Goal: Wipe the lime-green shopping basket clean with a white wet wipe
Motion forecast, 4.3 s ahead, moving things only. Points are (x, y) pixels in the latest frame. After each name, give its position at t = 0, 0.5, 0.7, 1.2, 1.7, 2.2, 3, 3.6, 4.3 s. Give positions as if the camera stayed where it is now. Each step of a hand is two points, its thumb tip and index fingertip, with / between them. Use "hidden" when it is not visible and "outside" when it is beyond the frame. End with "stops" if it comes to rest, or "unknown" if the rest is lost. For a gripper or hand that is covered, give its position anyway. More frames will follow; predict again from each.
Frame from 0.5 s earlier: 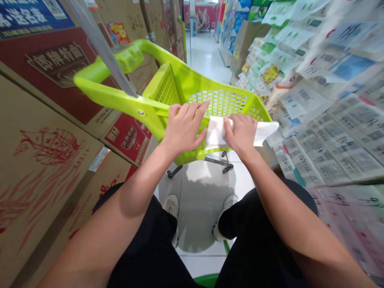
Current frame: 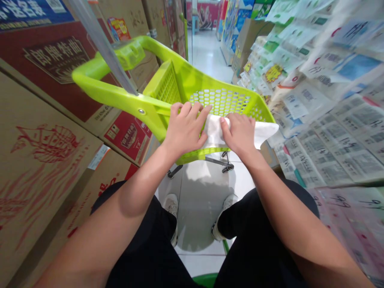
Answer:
lime-green shopping cart: (192, 99) (194, 98) (193, 99) (192, 99) (192, 97) (193, 98) (194, 99) (196, 100) (204, 100)
left hand: (205, 129)/(210, 109) (207, 131)/(211, 104) (206, 131)/(209, 104) (203, 129)/(207, 103) (204, 128)/(205, 100) (201, 128)/(204, 100) (206, 127)/(208, 116) (202, 123)/(200, 113) (180, 112)/(170, 94)
right hand: (221, 118)/(223, 122) (225, 122)/(222, 119) (209, 128)/(206, 113) (214, 125)/(214, 118) (216, 123)/(217, 121) (216, 123)/(222, 122) (213, 122)/(214, 119) (228, 123)/(236, 135) (231, 120)/(238, 130)

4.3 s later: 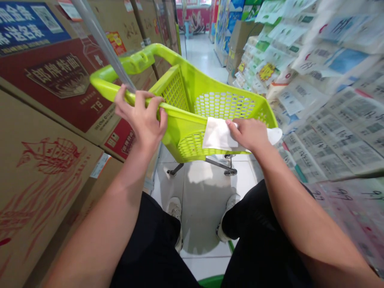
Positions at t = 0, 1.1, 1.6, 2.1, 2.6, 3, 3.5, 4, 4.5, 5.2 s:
lime-green shopping cart: (198, 104) (198, 100) (196, 100) (197, 102) (197, 104) (202, 105) (206, 108) (207, 99) (207, 99) (210, 101)
white wet wipe: (235, 135) (210, 125) (212, 126) (220, 128) (209, 133) (213, 144) (187, 139) (199, 132) (215, 150) (225, 148)
left hand: (175, 117)/(165, 101) (195, 117)/(186, 101) (199, 120)/(185, 102) (198, 125)/(183, 100) (183, 113)/(168, 87) (184, 110)/(171, 95) (185, 112)/(176, 103) (174, 117)/(172, 106) (190, 133)/(192, 137) (188, 129)/(190, 114)
right hand: (226, 121)/(234, 130) (200, 105)/(204, 117) (196, 106)/(196, 114) (213, 109)/(221, 122) (205, 125)/(210, 128) (214, 141)/(221, 148) (192, 144)/(206, 154) (229, 114)/(229, 121) (227, 118)/(230, 128) (202, 147)/(217, 149)

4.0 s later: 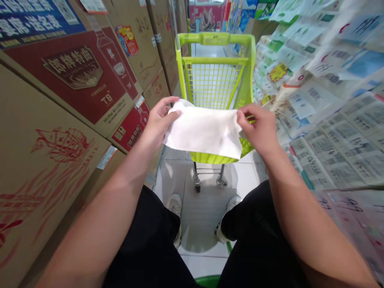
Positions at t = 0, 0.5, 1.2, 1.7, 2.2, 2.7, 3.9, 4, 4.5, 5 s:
lime-green shopping cart: (215, 98) (215, 98) (219, 99) (216, 98) (215, 99) (212, 99) (217, 100) (216, 100) (224, 103) (223, 106)
white wet wipe: (205, 130) (221, 150) (231, 148) (223, 149) (219, 152) (214, 152) (214, 157) (214, 156) (220, 156) (200, 157)
left hand: (182, 114)/(180, 102) (197, 131)/(198, 135) (194, 127)/(197, 112) (197, 129)/(199, 108) (190, 127)/(192, 108) (176, 125)/(180, 107) (184, 133)/(190, 111) (180, 130)/(187, 109) (194, 134)/(195, 109) (176, 114)/(173, 100)
right hand: (238, 113)/(237, 120) (236, 117)/(238, 128) (208, 145)/(222, 149) (197, 147)/(205, 146) (194, 150)/(201, 148) (198, 151)/(205, 151) (192, 153)/(198, 152) (196, 154)/(203, 152) (193, 153)/(200, 150) (208, 151)/(210, 149)

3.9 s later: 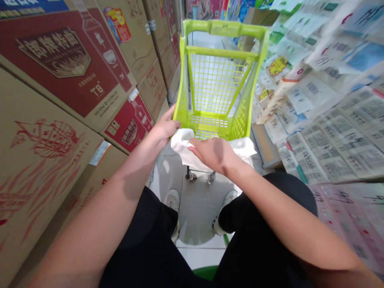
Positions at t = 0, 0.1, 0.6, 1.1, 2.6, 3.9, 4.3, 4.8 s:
lime-green shopping cart: (216, 92) (215, 92) (223, 96) (222, 99) (219, 97) (215, 97) (223, 101) (228, 98)
white wet wipe: (212, 152) (213, 151) (219, 151) (199, 152) (209, 126) (241, 110) (262, 114) (226, 125)
left hand: (182, 127)/(188, 105) (177, 124)/(184, 102) (192, 129)/(193, 102) (173, 107)/(170, 92) (181, 126)/(179, 130) (170, 136)/(170, 128) (176, 135)/(171, 132) (188, 135)/(182, 133)
right hand: (190, 148)/(196, 147) (195, 149)/(201, 147) (192, 148)/(198, 145) (207, 146)/(209, 144) (181, 140)/(179, 127) (210, 116)/(208, 113) (232, 105)/(229, 113) (207, 123)/(207, 123)

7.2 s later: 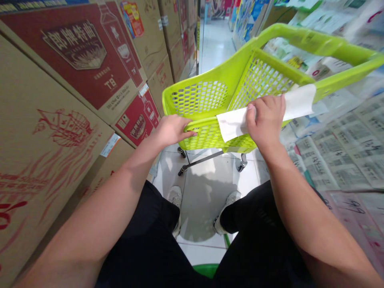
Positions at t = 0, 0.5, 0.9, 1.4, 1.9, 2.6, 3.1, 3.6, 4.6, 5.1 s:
white wet wipe: (266, 112) (259, 114) (233, 124) (230, 124) (226, 124) (237, 120) (235, 122) (229, 123) (234, 121) (240, 119)
left hand: (195, 133)/(188, 128) (197, 134)/(188, 128) (195, 134)/(190, 131) (192, 134)/(188, 130) (191, 134)/(187, 131) (190, 134)/(185, 130) (190, 134)/(187, 128) (196, 125)/(195, 116) (205, 131)/(201, 125) (205, 132)/(200, 132)
right hand: (247, 108)/(242, 108) (237, 109)/(237, 112) (213, 125)/(214, 122) (205, 136)/(206, 119) (206, 132)/(207, 119) (221, 120)/(220, 114) (220, 122)/(219, 114) (214, 127)/(213, 112) (215, 121)/(217, 118) (221, 109)/(225, 119)

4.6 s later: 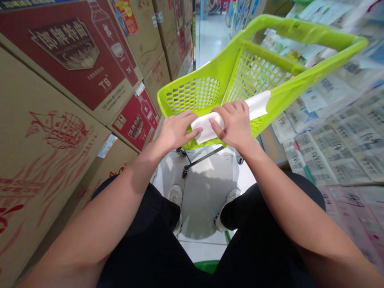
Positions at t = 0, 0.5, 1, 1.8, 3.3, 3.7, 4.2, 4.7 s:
white wet wipe: (230, 118) (237, 116) (239, 116) (237, 118) (240, 116) (216, 127) (262, 108) (258, 111)
left hand: (201, 129)/(198, 123) (202, 130)/(197, 130) (196, 136)/(188, 133) (194, 144)/(179, 137) (194, 140)/(179, 137) (189, 137)/(180, 137) (188, 139)/(192, 124) (186, 137)/(191, 119)
right hand: (211, 119)/(213, 115) (217, 106)/(222, 116) (219, 114)/(224, 117) (212, 121)/(222, 118) (212, 120)/(222, 116) (197, 128)/(205, 125) (230, 115)/(242, 109) (237, 105)/(243, 110)

